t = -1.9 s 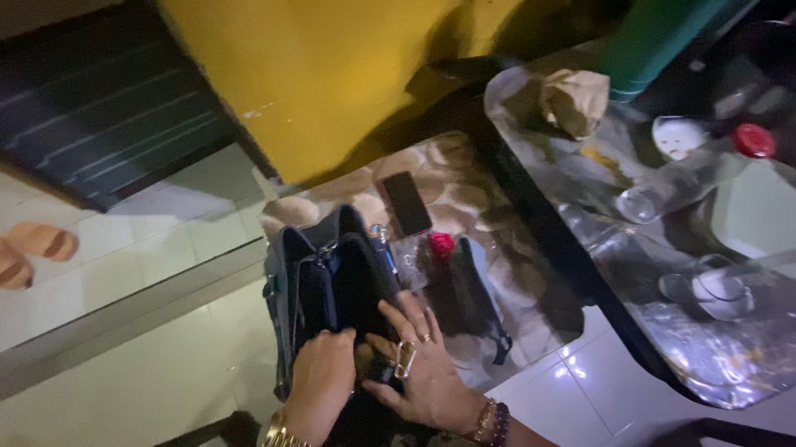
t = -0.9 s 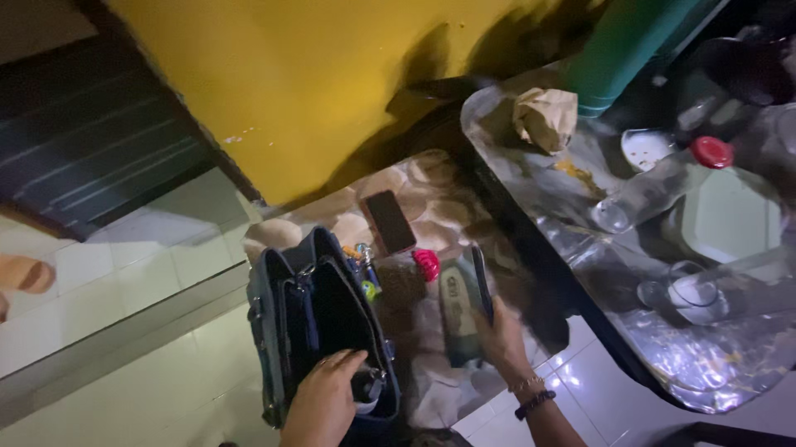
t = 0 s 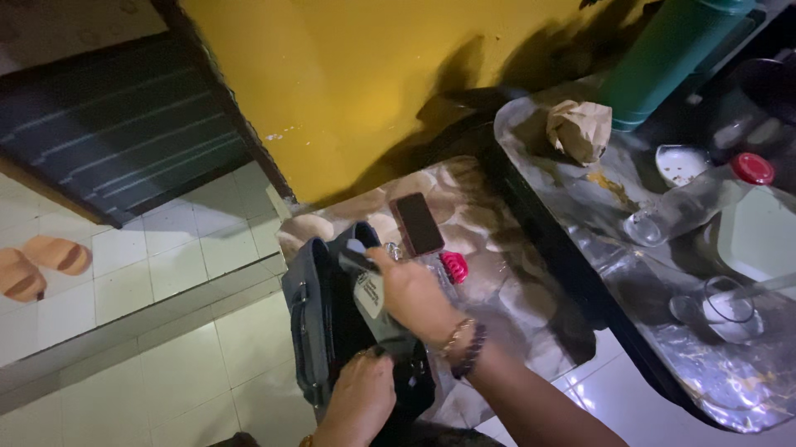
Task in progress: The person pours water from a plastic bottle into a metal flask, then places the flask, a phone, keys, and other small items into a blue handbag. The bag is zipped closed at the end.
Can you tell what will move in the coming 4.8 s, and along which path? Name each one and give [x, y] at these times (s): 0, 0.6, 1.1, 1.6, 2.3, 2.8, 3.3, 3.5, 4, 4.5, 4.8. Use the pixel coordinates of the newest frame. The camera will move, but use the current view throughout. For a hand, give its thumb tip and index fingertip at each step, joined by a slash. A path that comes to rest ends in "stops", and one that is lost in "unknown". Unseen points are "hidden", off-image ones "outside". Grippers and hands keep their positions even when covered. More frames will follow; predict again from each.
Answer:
blue handbag: [346, 329] [342, 329] [345, 318] [347, 320] [342, 307] [345, 307] [374, 308] stops
gray zip pouch with white label: [373, 296] [361, 275] [362, 270] hidden hidden hidden hidden hidden hidden hidden hidden
pink hair claw clip: [454, 266] [454, 266] [454, 266] [454, 266] [454, 266] [458, 262] [457, 290] [457, 336] [445, 341] [433, 326] [423, 319]
left hand: [381, 373]/[387, 368] [382, 384]/[372, 343] [383, 381]/[372, 347] [384, 383]/[375, 369] [360, 371]/[368, 344] [360, 369]/[369, 350] [354, 359]/[354, 328] [361, 346]/[357, 314] [353, 353]/[351, 320] [339, 353]/[343, 319] [340, 354]/[342, 320]
right hand: [387, 282]/[375, 256] [380, 312]/[362, 294] [367, 317]/[369, 312] [359, 336]/[361, 334] [485, 288]/[477, 274] [472, 268]/[479, 262] [468, 290]/[472, 291] [466, 329]/[465, 328] [461, 340]/[453, 337] [439, 334]/[424, 331] [433, 325]/[420, 327]

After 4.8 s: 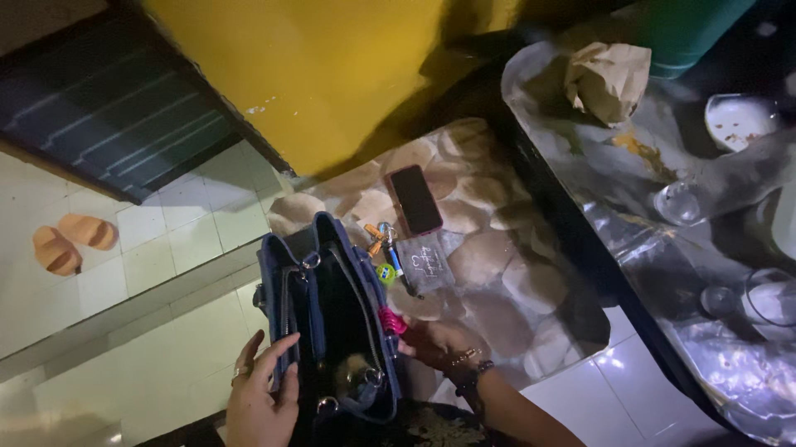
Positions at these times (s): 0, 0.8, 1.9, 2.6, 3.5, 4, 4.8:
blue handbag: [330, 323] [325, 320] [306, 335] [307, 343] [331, 327] [338, 323] [329, 316]
clear plastic case: [427, 262] [425, 254] [302, 339] [327, 352] [346, 338] [319, 336] hidden
left hand: [292, 370]/[291, 335] [299, 361]/[295, 331] [274, 366]/[250, 316] [254, 376]/[258, 349] [274, 365]/[276, 327] [292, 363]/[290, 325] [287, 369]/[283, 327]
right hand: [413, 320]/[401, 320] [418, 271]/[419, 251] [318, 334]/[295, 300] [324, 333]/[307, 310] [365, 330]/[344, 319] [342, 334]/[316, 315] [401, 212]/[414, 191]

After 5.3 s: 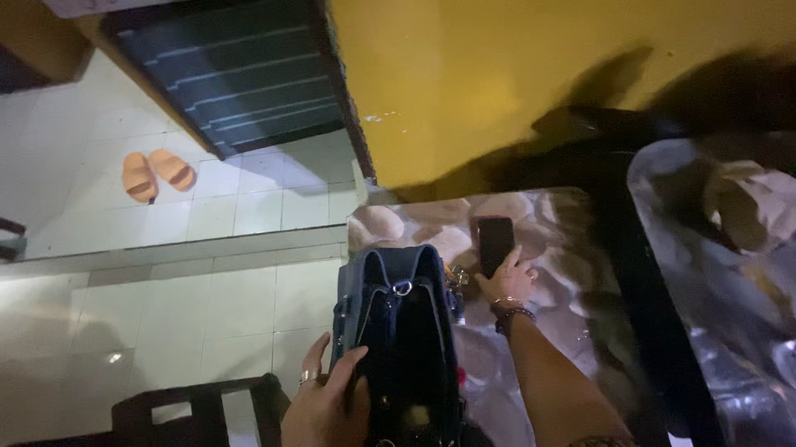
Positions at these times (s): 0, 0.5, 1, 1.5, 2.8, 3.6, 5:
blue handbag: [398, 345] [393, 356] [392, 372] [382, 383] [393, 363] [396, 358] [345, 371]
phone in red case: [495, 245] [515, 287] [387, 399] [360, 376] [358, 368] [358, 368] hidden
key bunch with blue keychain: [459, 283] [459, 283] [459, 283] [459, 283] [455, 286] [457, 278] [354, 391]
left hand: [358, 385]/[362, 338] [350, 376]/[332, 314] [346, 387]/[328, 315] [344, 386]/[331, 324] [349, 380]/[325, 342] [349, 374]/[334, 325] [288, 383]/[276, 321]
right hand: [477, 280]/[525, 245] [545, 305]/[511, 297] [394, 368]/[367, 400] [363, 336]/[348, 357] [443, 331]/[449, 308] [459, 298]/[463, 300] [355, 405]/[346, 393]

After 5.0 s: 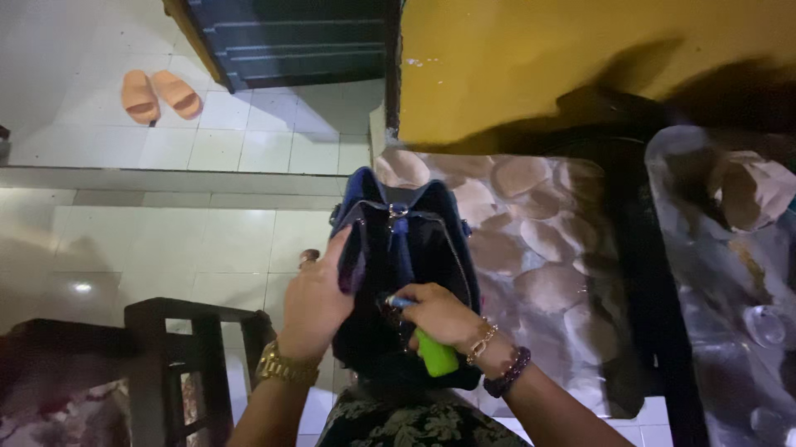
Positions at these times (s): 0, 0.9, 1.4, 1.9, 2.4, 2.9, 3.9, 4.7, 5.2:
blue handbag: [404, 279] [404, 281] [406, 292] [410, 288] [412, 290] [480, 251] stops
small lime green bottle: [435, 351] [433, 343] [402, 289] [390, 301] [379, 311] hidden hidden hidden hidden
left hand: [349, 284]/[346, 225] [355, 288]/[360, 226] [358, 294]/[369, 230] [367, 286]/[346, 226] [356, 276]/[350, 263] [430, 237]/[419, 236] [458, 246]/[460, 194] [407, 266]/[418, 272] [377, 245]/[382, 245]
right hand: [405, 313]/[393, 305] [392, 301]/[385, 312] [405, 291]/[396, 278] [402, 309]/[412, 285] [477, 282]/[488, 278] [538, 238]/[550, 233] [491, 185]/[493, 163] [486, 325]/[469, 298] [547, 271]/[530, 275]

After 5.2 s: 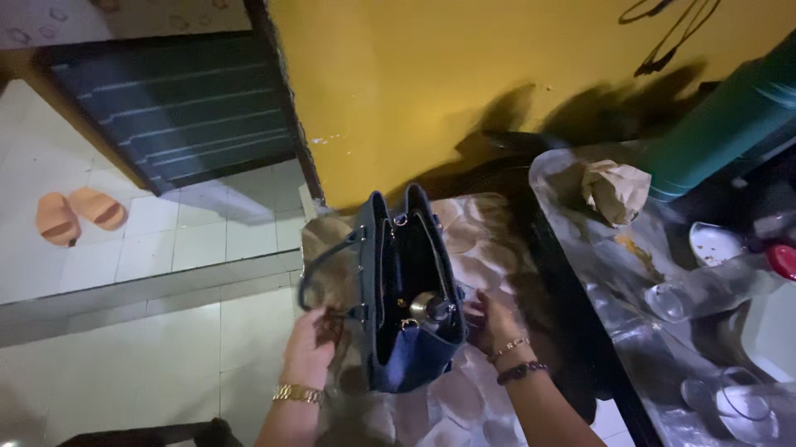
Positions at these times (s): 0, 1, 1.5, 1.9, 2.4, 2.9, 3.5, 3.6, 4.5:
pink hair claw clip: hidden [546, 255] [526, 248] hidden hidden hidden hidden hidden hidden
left hand: [316, 307]/[321, 307] [307, 319]/[306, 310] [336, 291]/[320, 289] [397, 241]/[392, 214] [387, 215]/[387, 211] [376, 210]/[376, 205] [369, 220]/[376, 206] [370, 226]/[375, 212] [380, 209]/[375, 210]
right hand: [471, 292]/[460, 299] [533, 262]/[529, 258] [537, 251]/[532, 255] [471, 254]/[486, 232] [437, 235]/[427, 207] [419, 222]/[411, 208] [402, 229]/[403, 222] [398, 220]/[403, 214] [375, 241]/[382, 239]

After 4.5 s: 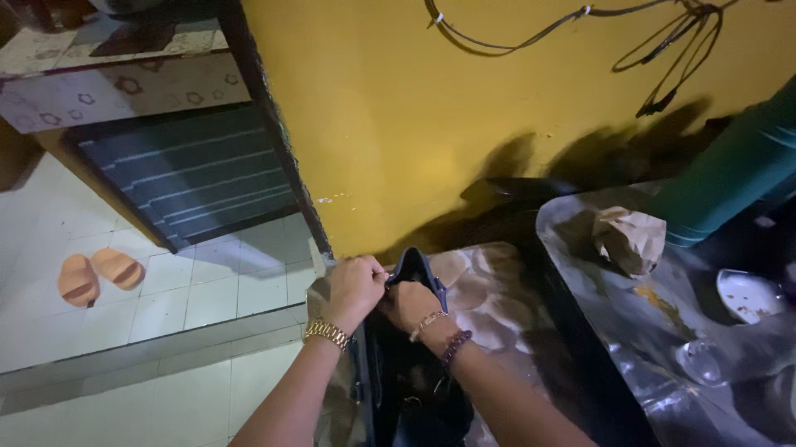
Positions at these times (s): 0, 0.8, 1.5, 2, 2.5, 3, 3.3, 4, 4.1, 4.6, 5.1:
key bunch with blue keychain: hidden hidden hidden hidden hidden hidden [395, 350] [389, 306] [386, 303] [382, 304] hidden
patterned purple bag strap: hidden [366, 271] [344, 274] [264, 318] [288, 358] [277, 353] [339, 446] outside outside outside outside
left hand: [386, 274]/[380, 275] [366, 269]/[370, 276] [339, 311]/[369, 316] [187, 320]/[233, 311] [246, 350]/[299, 374] [337, 371]/[331, 323] outside/[363, 412] outside/[394, 427] outside/[396, 428] outside outside
right hand: [382, 306]/[390, 302] [409, 264]/[387, 267] [361, 310]/[360, 282] [368, 348]/[370, 338] [372, 341]/[352, 326] [391, 357]/[394, 359] [409, 344]/[393, 330] [405, 307]/[398, 286] [404, 299]/[400, 278] [393, 313]/[390, 298] [386, 319]/[393, 302]

